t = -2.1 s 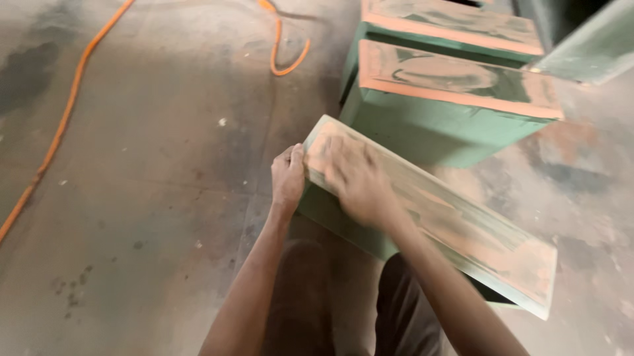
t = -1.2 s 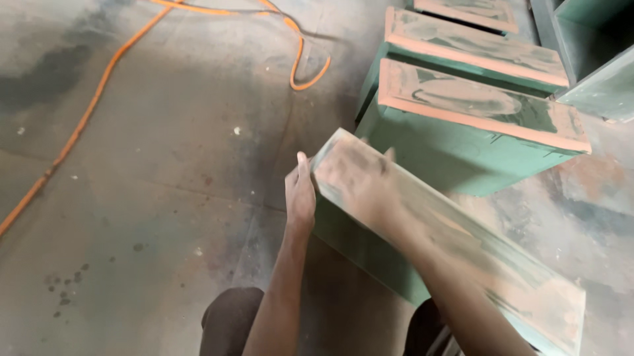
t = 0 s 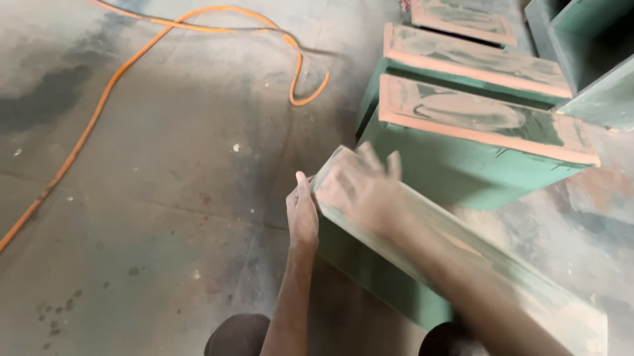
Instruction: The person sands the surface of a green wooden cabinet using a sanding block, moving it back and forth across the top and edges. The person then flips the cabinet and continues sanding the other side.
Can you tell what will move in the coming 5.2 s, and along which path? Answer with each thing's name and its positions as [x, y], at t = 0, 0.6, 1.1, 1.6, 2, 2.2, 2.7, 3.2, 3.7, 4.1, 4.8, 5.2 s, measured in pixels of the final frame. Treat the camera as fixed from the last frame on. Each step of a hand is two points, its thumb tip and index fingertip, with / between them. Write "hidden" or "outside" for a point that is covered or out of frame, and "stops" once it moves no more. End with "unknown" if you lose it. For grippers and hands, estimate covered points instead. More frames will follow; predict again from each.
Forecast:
green wooden drawer: [441, 262] [438, 248] [439, 251] [441, 255] [436, 252] [434, 256] [432, 247] [423, 237] [427, 234] [431, 242] [437, 243] [431, 241]
small gray sandpaper piece: [345, 160] [325, 170] [337, 161] [349, 152] [323, 171] [347, 148] [381, 170] [422, 196] [400, 198] [381, 200] hidden hidden
left hand: [297, 170]/[324, 168] [301, 163]/[328, 161] [303, 164]/[328, 160] [304, 164]/[329, 162] [301, 163]/[326, 163] [302, 165]/[327, 163] [298, 165]/[324, 163] [296, 162]/[324, 160] [298, 160]/[327, 158] [295, 161]/[324, 159] [267, 163]/[326, 160] [265, 164]/[325, 157]
right hand: [332, 199]/[332, 167] [334, 202]/[330, 176] [339, 200]/[328, 174] [345, 187]/[342, 164] [328, 203]/[323, 178] [350, 180]/[351, 148] [359, 200]/[365, 164] [392, 217]/[401, 183] [355, 226]/[368, 186] [353, 234]/[371, 190] [328, 225]/[338, 182] [316, 230]/[327, 190]

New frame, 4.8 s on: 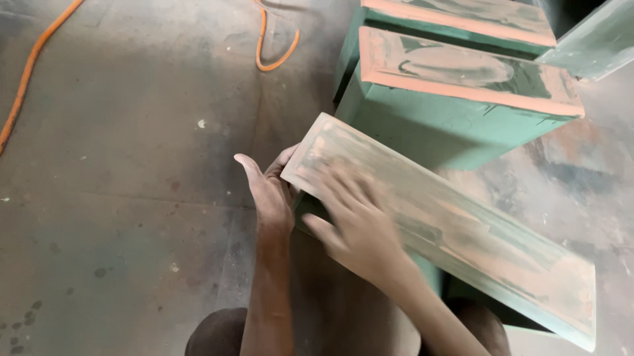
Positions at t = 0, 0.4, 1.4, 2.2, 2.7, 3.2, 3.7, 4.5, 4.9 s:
green wooden drawer: [426, 229] [420, 228] [425, 232] [431, 235] [432, 233] [433, 236] [434, 234] [433, 233] [433, 219]
small gray sandpaper piece: hidden hidden [299, 167] [304, 162] [326, 120] [335, 151] [307, 152] [323, 165] [323, 162]
left hand: [238, 157]/[304, 148] [236, 159]/[302, 146] [265, 156]/[307, 146] [261, 156]/[307, 144] [277, 156]/[313, 146] [306, 168]/[321, 157] [309, 171]/[320, 152] [311, 166]/[323, 152] [308, 166]/[313, 155]
right hand: [313, 224]/[320, 176] [301, 230]/[309, 185] [296, 213]/[307, 168] [304, 206]/[305, 167] [325, 158]/[320, 133] [334, 176]/[326, 161] [330, 174]/[321, 157] [320, 197]/[318, 161] [385, 192]/[403, 161]

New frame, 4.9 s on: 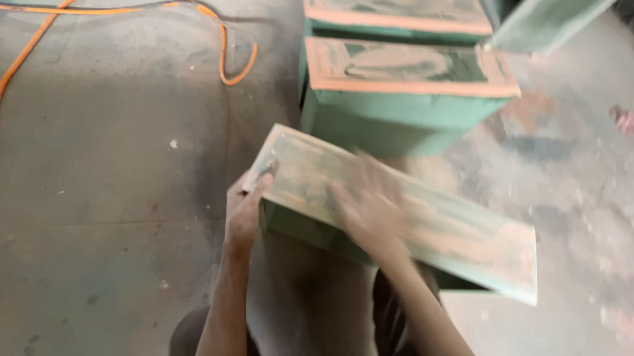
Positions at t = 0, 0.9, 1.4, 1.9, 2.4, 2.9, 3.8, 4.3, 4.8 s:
green wooden drawer: [386, 216] [391, 240] [384, 235] [389, 232] [390, 228] [396, 235] [387, 236] [375, 229] [376, 232]
small gray sandpaper piece: [279, 175] [279, 168] [325, 197] [375, 228] [323, 212] [271, 196] [381, 240] [438, 263] [442, 266]
left hand: [267, 180]/[272, 169] [352, 205]/[342, 177] [388, 232]/[379, 200] [396, 263]/[384, 227] [372, 268]/[364, 232] [312, 225]/[304, 196] [402, 282]/[385, 250] [460, 296]/[447, 257] [465, 293]/[456, 257]
right hand: [338, 197]/[354, 166] [449, 208]/[443, 203] [464, 207]/[445, 205] [462, 205]/[443, 206] [444, 201]/[434, 208] [442, 202]/[438, 207] [431, 207]/[427, 203] [502, 232]/[498, 223] [504, 233]/[502, 226]

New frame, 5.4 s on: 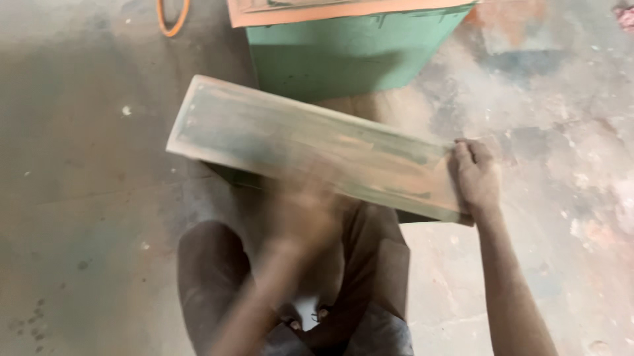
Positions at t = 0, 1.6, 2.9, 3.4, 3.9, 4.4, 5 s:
green wooden drawer: [325, 153] [324, 162] [329, 158] [317, 154] [306, 147] [308, 140] [306, 140]
small gray sandpaper piece: hidden hidden hidden [386, 172] [381, 167] [355, 156] [457, 190]
left hand: [343, 196]/[341, 169] [241, 139]/[244, 123] [351, 198]/[333, 166] [281, 171]/[273, 138] [329, 134]/[323, 100] [335, 134]/[327, 100] [340, 135]/[331, 100]
right hand: [458, 146]/[457, 143] [481, 154]/[470, 142] [471, 140]/[470, 137] [405, 180]/[414, 155] [359, 185]/[380, 157] [346, 186]/[369, 159] [415, 212]/[441, 179]

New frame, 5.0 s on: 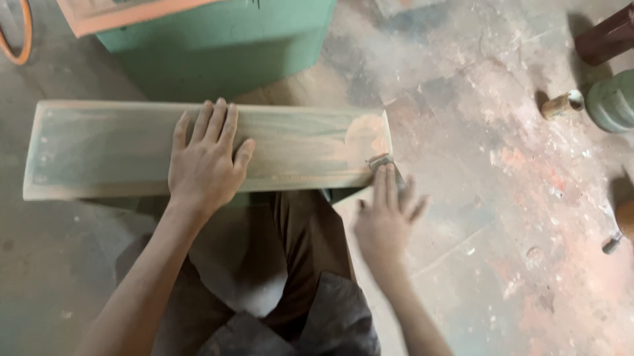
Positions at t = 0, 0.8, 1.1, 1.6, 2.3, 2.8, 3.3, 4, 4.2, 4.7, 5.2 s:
green wooden drawer: [213, 156] [218, 158] [215, 155] [212, 158] [205, 154] [206, 149] [205, 146] [206, 160] [211, 151] [209, 149] [214, 158]
small gray sandpaper piece: [384, 168] [365, 157] [300, 158] [360, 123] [359, 113] [382, 123] [380, 129] [376, 116] [376, 155] [379, 108] hidden
left hand: [249, 142]/[229, 105] [255, 138]/[237, 100] [276, 132]/[267, 103] [274, 132]/[264, 102] [277, 134]/[272, 106] [284, 139]/[278, 109] [339, 145]/[334, 107] [341, 153]/[335, 114] [342, 146]/[338, 108] [345, 153]/[338, 112] [346, 157]/[336, 115]
right hand: [352, 201]/[366, 162] [333, 181]/[342, 164] [293, 188]/[304, 156] [335, 154]/[342, 135] [325, 147]/[333, 128] [361, 148]/[375, 122] [361, 159]/[382, 126] [353, 137]/[377, 108] [357, 174]/[374, 143] [357, 137]/[368, 111] [357, 150]/[375, 116]

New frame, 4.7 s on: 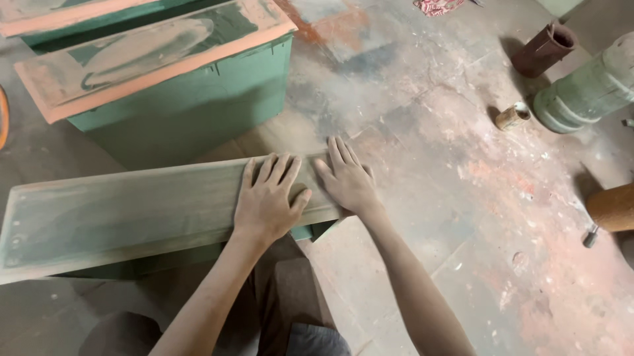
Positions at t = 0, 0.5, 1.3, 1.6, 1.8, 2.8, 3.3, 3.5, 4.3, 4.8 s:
green wooden drawer: [178, 213] [183, 221] [200, 220] [209, 239] [207, 240] [212, 229] [199, 234] [206, 236] [202, 236] [200, 237]
small gray sandpaper piece: [335, 148] hidden hidden [339, 226] [333, 172] [345, 207] [352, 227] [348, 183] [353, 205] [361, 234]
left hand: [307, 195]/[295, 159] [309, 198]/[295, 162] [309, 200]/[285, 164] [307, 223]/[286, 187] [304, 222]/[284, 188] [302, 200]/[275, 174] stops
right hand: [319, 177]/[326, 152] [320, 190]/[331, 156] [321, 222]/[339, 183] [316, 257]/[333, 218] [319, 212]/[337, 180] [316, 218]/[339, 178] [334, 239]/[343, 204] [331, 219]/[338, 187] [334, 225]/[345, 194] [336, 242]/[349, 207]

